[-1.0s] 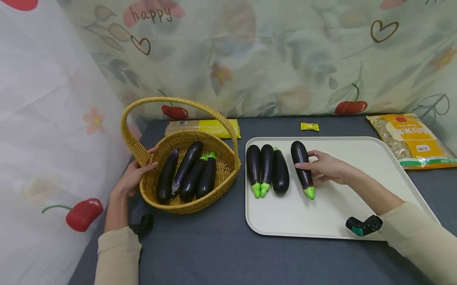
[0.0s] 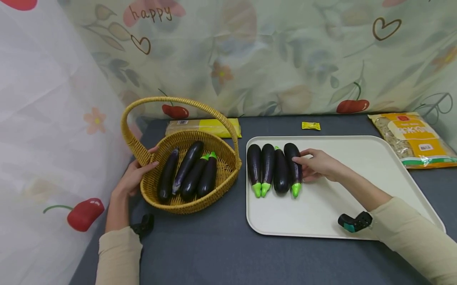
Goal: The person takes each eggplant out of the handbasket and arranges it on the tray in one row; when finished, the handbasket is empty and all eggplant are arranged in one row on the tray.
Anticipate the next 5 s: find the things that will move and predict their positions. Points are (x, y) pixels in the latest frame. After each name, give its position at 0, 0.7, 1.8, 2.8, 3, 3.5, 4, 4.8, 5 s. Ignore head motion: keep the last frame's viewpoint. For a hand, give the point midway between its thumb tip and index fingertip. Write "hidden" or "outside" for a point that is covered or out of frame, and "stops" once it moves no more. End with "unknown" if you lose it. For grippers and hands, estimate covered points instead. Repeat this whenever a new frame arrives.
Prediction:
right hand: (293, 157) (300, 149) (225, 168) (179, 153) (177, 152) (175, 147) (172, 149) (162, 161) (159, 164)

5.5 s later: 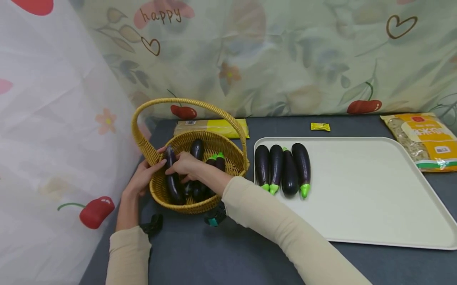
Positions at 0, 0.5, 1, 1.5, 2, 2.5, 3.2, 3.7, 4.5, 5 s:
long eggplant with purple stem: (173, 177) (176, 165) (178, 165) (196, 191) (247, 208) (299, 188) (321, 171) (318, 171) (323, 175) (324, 174)
right hand: (171, 165) (179, 150) (182, 146) (196, 171) (241, 189) (295, 170) (319, 157) (316, 155) stops

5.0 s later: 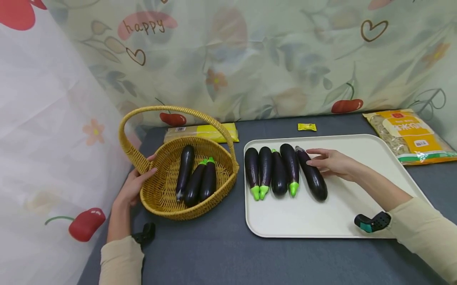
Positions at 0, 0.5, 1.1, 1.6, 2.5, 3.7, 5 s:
long eggplant with purple stem: (312, 173) (317, 172) (306, 170) (307, 170) (307, 170) (309, 170) (302, 171)
right hand: (303, 156) (305, 158) (304, 159) (303, 158) (301, 158) (303, 159) (261, 161)

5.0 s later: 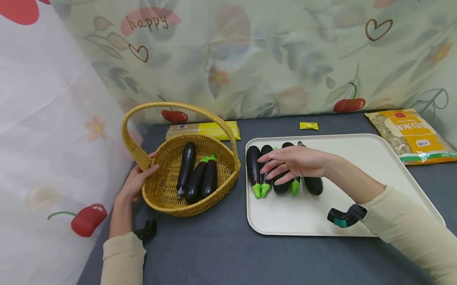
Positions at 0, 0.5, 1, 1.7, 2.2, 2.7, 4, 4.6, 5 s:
long eggplant with purple stem: (186, 169) (186, 169) (186, 169) (185, 170) (174, 174) (172, 174) (168, 169) (180, 153) (183, 161)
right hand: (263, 159) (222, 175) (196, 158) (193, 144) (186, 153) (182, 157) (173, 161) (183, 144) (186, 149)

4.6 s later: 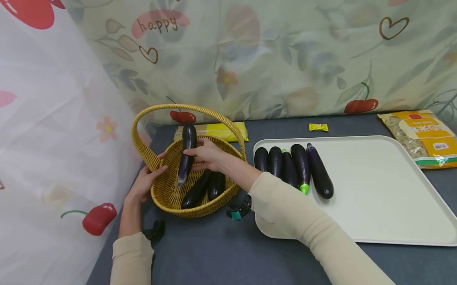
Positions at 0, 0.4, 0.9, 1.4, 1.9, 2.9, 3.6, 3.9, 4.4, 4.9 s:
long eggplant with purple stem: (188, 154) (192, 162) (218, 185) (266, 205) (323, 177) (333, 168) (332, 172) stops
right hand: (191, 145) (195, 151) (220, 170) (261, 187) (319, 163) (330, 159) (329, 159) (330, 157) (334, 143) (289, 157)

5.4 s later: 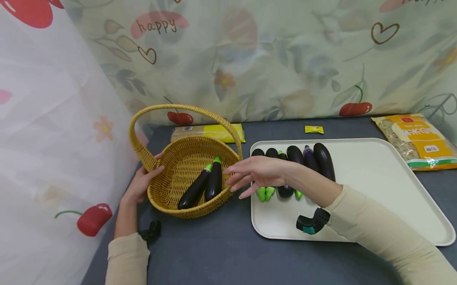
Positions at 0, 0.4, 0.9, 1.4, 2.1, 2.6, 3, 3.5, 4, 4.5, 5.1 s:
dark eggplant with green stem: (214, 180) (214, 180) (213, 184) (208, 181) (200, 184) (197, 185) (196, 185) (195, 187) (196, 184) (191, 175) (201, 183)
right hand: (228, 170) (206, 165) (204, 157) (205, 160) (197, 172) (194, 179) (192, 176) (189, 180) (193, 177) (190, 166) (201, 170)

